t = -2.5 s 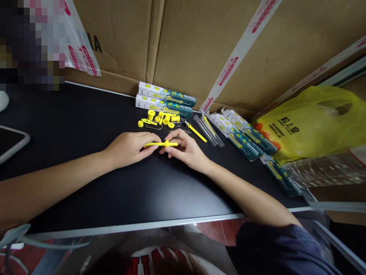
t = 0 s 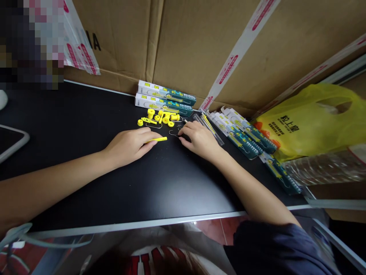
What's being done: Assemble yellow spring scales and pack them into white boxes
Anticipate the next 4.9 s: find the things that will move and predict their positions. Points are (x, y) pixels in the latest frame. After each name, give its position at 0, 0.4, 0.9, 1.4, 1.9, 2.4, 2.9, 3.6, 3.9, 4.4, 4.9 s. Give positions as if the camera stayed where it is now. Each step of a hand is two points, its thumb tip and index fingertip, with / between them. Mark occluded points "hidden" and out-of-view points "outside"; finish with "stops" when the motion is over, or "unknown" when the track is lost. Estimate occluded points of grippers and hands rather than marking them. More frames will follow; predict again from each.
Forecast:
yellow scale rod with spring: (158, 140) (157, 138) (159, 144) (159, 150) (157, 147) (152, 147) (159, 147) (157, 152) stops
metal wire hook: (174, 134) (177, 139) (171, 143) (169, 152) (164, 150) (163, 148) (162, 151) stops
left hand: (155, 143)/(161, 138) (154, 140)/(158, 139) (159, 150)/(164, 143) (160, 152)/(158, 153) (156, 149)/(154, 151) (157, 147)/(157, 149) (158, 152)/(156, 157) (155, 153)/(153, 162) (155, 153)/(154, 163) (156, 151)/(154, 160) (157, 153)/(158, 162)
right hand: (181, 137)/(179, 137) (186, 142)/(183, 141) (171, 152)/(174, 152) (165, 151)/(170, 148) (163, 152)/(167, 154) (165, 149)/(169, 153) (162, 152)/(166, 154) (160, 158)/(168, 162) (160, 156)/(169, 160) (161, 154)/(167, 155) (162, 154)/(171, 157)

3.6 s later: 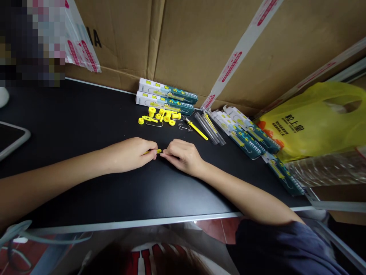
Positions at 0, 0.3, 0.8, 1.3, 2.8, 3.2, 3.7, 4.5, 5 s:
yellow scale rod with spring: (158, 151) (158, 151) (158, 150) (160, 151) (163, 148) (162, 149) (162, 151) (165, 148) (167, 149)
left hand: (155, 152)/(154, 161) (156, 152)/(155, 162) (156, 150)/(154, 159) (158, 152)/(159, 161) (164, 150)/(159, 161) (160, 150)/(162, 161) (159, 153)/(158, 163) (161, 151)/(166, 142) (166, 153)/(170, 137)
right hand: (160, 157)/(168, 161) (161, 155)/(170, 159) (161, 153)/(167, 154) (162, 153)/(172, 156) (168, 156)/(172, 158) (165, 153)/(173, 156) (162, 154)/(171, 156) (167, 151)/(173, 156) (163, 161)/(163, 150)

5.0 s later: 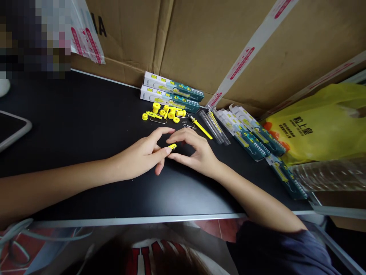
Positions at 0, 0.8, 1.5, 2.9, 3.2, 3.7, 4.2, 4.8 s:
yellow scale rod with spring: (172, 147) (163, 127) (156, 119) (169, 145) (172, 134) (170, 127) (170, 134) (167, 138)
yellow ring cap: hidden (153, 121) (163, 136) (151, 163) hidden hidden hidden hidden
metal wire hook: hidden (182, 149) (170, 150) (156, 175) (152, 171) (145, 164) (140, 158) hidden
left hand: (171, 150)/(175, 134) (148, 107)/(157, 110) (162, 113)/(163, 121) (177, 148)/(169, 154) (170, 142)/(169, 145) (168, 136)/(167, 138) (168, 140)/(167, 145) (165, 144)/(163, 148)
right hand: (167, 159)/(168, 147) (177, 137)/(181, 136) (169, 150)/(167, 145) (182, 131)/(178, 128) (189, 122)/(185, 121) (213, 102)/(211, 103) (190, 124)/(186, 119) (186, 125)/(181, 123)

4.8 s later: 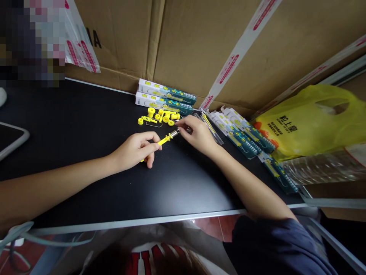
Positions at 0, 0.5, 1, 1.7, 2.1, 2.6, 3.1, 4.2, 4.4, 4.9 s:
yellow scale rod with spring: (162, 141) (162, 138) (163, 136) (160, 139) (153, 145) stops
metal wire hook: hidden hidden hidden (119, 173) (119, 176) (121, 177) (121, 177) (133, 174) stops
yellow flat hanger piece: hidden (165, 110) (180, 106) (179, 134) (174, 137) (174, 146) stops
left hand: (160, 146)/(159, 151) (163, 142)/(163, 143) (161, 139)/(163, 139) (162, 142)/(163, 140) (163, 149)/(161, 145) (163, 148)/(161, 145) (163, 148)/(161, 145) (164, 146)/(160, 149) (165, 147)/(158, 151) (164, 147)/(158, 151)
right hand: (180, 127)/(175, 126) (160, 114)/(158, 114) (176, 110)/(181, 110) (176, 136)/(176, 137) (173, 135)/(170, 142) (170, 138)/(167, 145) (169, 140)/(167, 146) (168, 143)/(166, 148) stops

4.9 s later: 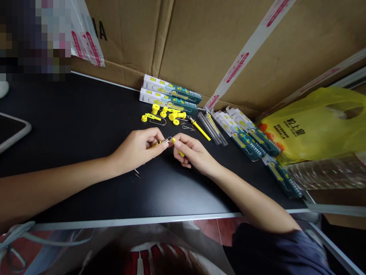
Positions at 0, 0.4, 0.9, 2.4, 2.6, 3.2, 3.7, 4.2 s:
yellow scale rod with spring: (157, 144) (157, 145) (157, 142) (153, 147) (153, 147) (142, 167) (143, 165) (145, 164)
metal wire hook: (137, 173) (137, 174) (136, 175) (129, 183) (128, 183) (125, 193) (123, 193) (122, 196)
right hand: (172, 141)/(171, 148) (171, 143)/(172, 148) (177, 136)/(173, 147) (170, 145)/(173, 152) (171, 144)/(171, 152) (168, 145)/(170, 154) (169, 147)/(169, 153) (171, 148)/(169, 149)

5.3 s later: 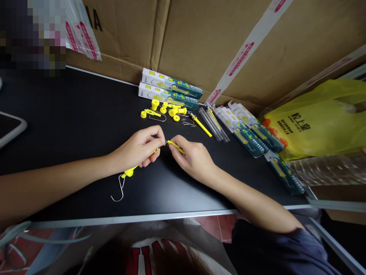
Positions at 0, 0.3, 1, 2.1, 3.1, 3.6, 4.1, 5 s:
yellow scale rod with spring: (150, 155) (150, 156) (145, 160) (144, 162) (144, 162) (148, 157) (147, 157) (147, 154)
yellow flat hanger piece: (176, 147) (175, 147) (168, 146) (171, 148) (167, 143) (174, 142) (180, 138) (177, 134)
left hand: (165, 142)/(161, 146) (165, 142)/(160, 147) (163, 144)/(158, 145) (162, 141)/(159, 142) (164, 136)/(159, 138) (168, 138)/(162, 140) (168, 142)/(166, 146) (168, 140)/(169, 145)
right hand: (171, 147)/(169, 149) (169, 148)/(169, 152) (167, 149)/(169, 154) (166, 146)/(167, 148) (162, 145)/(163, 145) (169, 143)/(170, 143) (179, 139)/(176, 140) (231, 121)/(231, 120)

